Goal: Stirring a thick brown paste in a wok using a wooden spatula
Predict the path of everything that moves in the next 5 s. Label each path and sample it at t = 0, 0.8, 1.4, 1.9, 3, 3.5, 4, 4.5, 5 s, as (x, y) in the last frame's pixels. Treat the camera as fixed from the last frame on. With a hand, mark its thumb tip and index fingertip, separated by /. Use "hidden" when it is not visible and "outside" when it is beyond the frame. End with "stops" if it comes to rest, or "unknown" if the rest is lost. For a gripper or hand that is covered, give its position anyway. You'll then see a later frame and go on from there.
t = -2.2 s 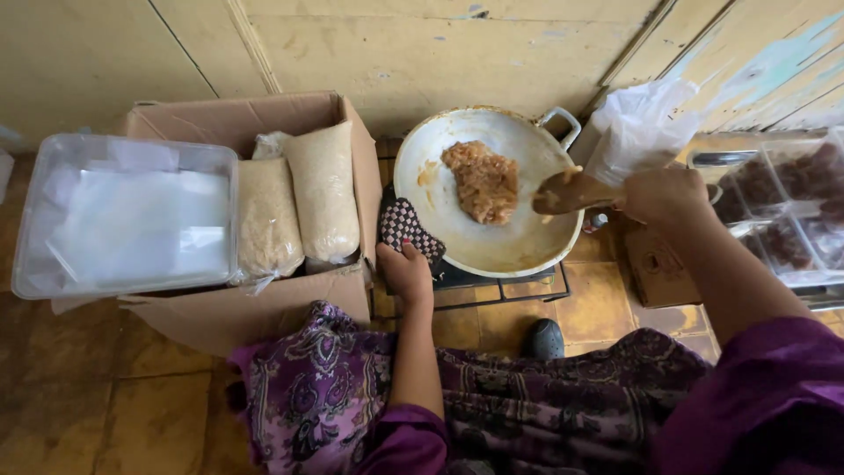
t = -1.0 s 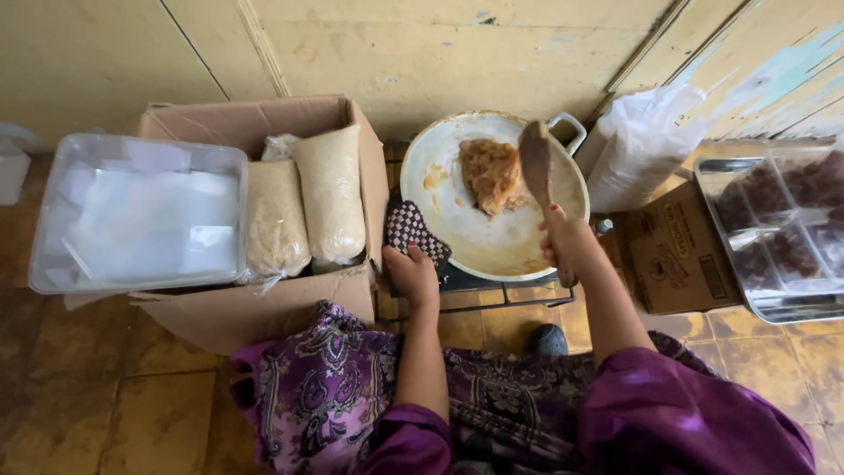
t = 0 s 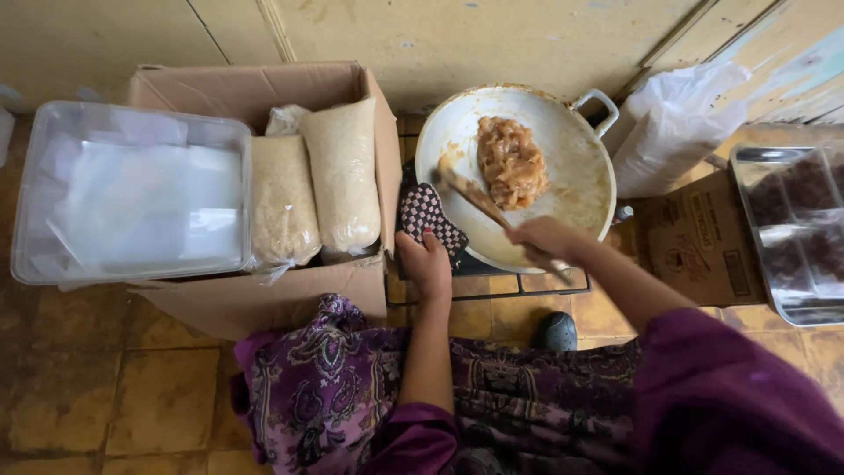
wooden spatula: (494, 214) (491, 181) (589, 195) (599, 172) (644, 189) (579, 170) (549, 196) (576, 184) (585, 218)
lump of thick brown paste: (510, 162) (511, 156) (518, 167) (514, 165) (515, 191) (502, 180) (498, 190) (498, 192) (490, 190)
right hand: (509, 239)/(522, 246) (500, 240)/(502, 223) (612, 210)/(630, 228) (616, 193)/(632, 185) (666, 187)/(671, 195) (593, 190)/(597, 184) (573, 196)/(572, 198) (613, 184)/(613, 196) (602, 230)/(607, 222)

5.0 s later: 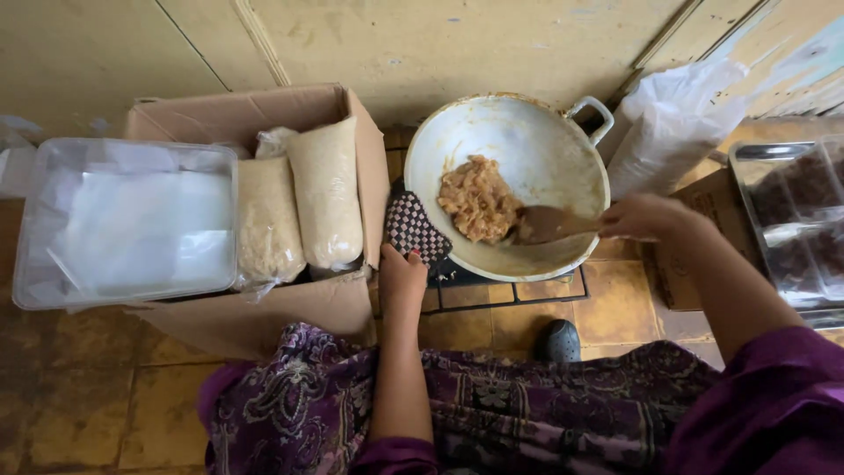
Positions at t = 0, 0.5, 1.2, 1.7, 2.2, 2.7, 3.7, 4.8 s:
wooden spatula: (578, 224) (489, 213) (530, 188) (617, 200) (525, 222) (558, 183) (600, 193) (627, 201)
lump of thick brown paste: (479, 199) (477, 172) (493, 176) (497, 183) (488, 171) stops
right hand: (594, 236)/(601, 228) (498, 225)/(501, 242) (574, 234)/(574, 231) (639, 210)/(650, 206) (561, 238)/(552, 239) (575, 192)/(569, 206) (618, 197)/(624, 204) (639, 176)/(639, 184)

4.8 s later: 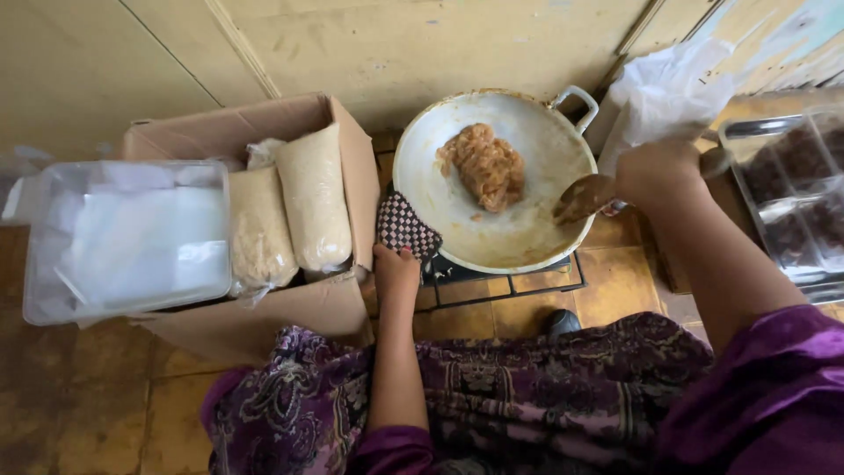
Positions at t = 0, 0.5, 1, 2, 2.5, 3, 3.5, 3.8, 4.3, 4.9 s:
wooden spatula: (613, 187) (566, 211) (514, 214) (539, 176) (554, 232) (507, 209) (508, 202) (536, 221) (579, 198) (573, 149)
right hand: (623, 162)/(623, 170) (580, 210)/(600, 214) (532, 225)/(552, 227) (549, 178)/(543, 191) (574, 233)/(601, 247) (528, 227)/(546, 228) (527, 212)/(544, 213) (551, 243)/(569, 249) (592, 215)/(601, 220) (594, 162)/(589, 143)

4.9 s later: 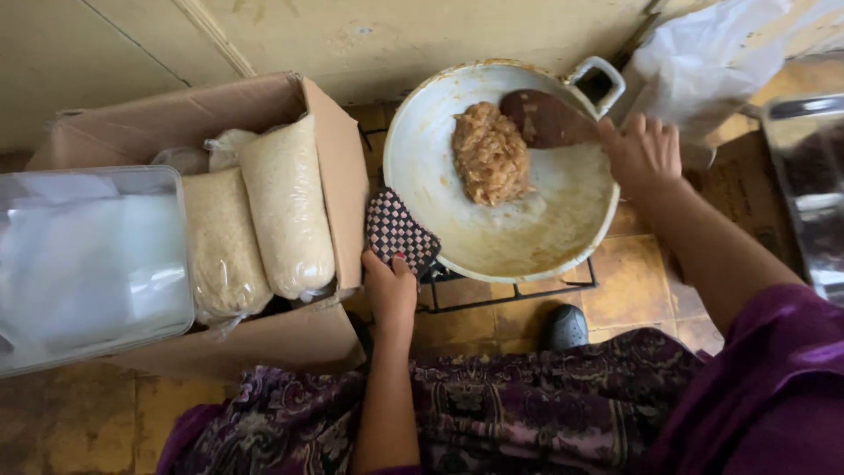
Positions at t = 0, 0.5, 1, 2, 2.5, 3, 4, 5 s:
wooden spatula: (587, 131) (513, 132) (565, 165) (585, 156) (547, 170) (561, 165) (562, 194) (619, 162)
lump of thick brown paste: (491, 154) (493, 177) (486, 185) (487, 190) (487, 191) (484, 191) (489, 187) (488, 182)
left hand: (394, 260)/(378, 253) (395, 261)/(378, 257) (398, 257)/(383, 253) (399, 254)/(384, 252) (398, 253)/(383, 251) (397, 253)/(383, 248) (392, 251)/(374, 245) (389, 242)/(377, 241)
right hand: (611, 146)/(606, 124) (545, 120)/(518, 120) (609, 166)/(589, 160) (612, 176)/(602, 168) (574, 172)/(570, 173) (578, 178)/(573, 176) (577, 194)/(575, 194) (634, 170)/(637, 173)

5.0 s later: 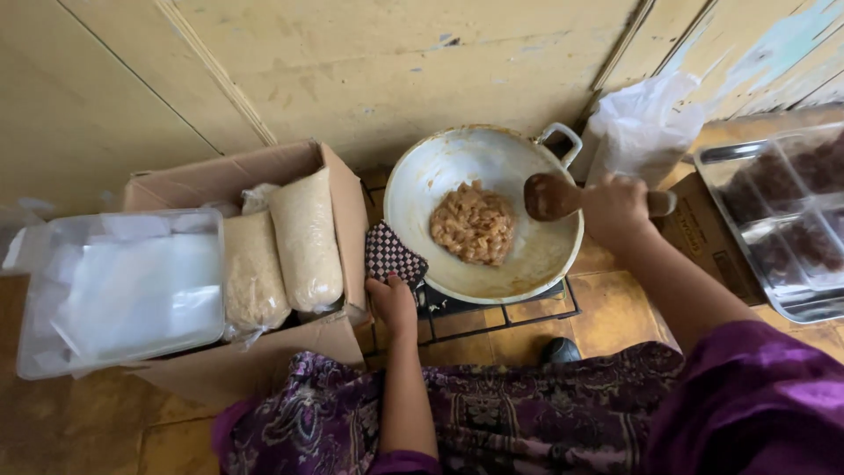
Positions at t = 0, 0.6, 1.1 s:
wooden spatula: (580, 198) (526, 167) (518, 166)
right hand: (593, 204)/(596, 206) (545, 166)/(537, 168) (536, 171)/(525, 170)

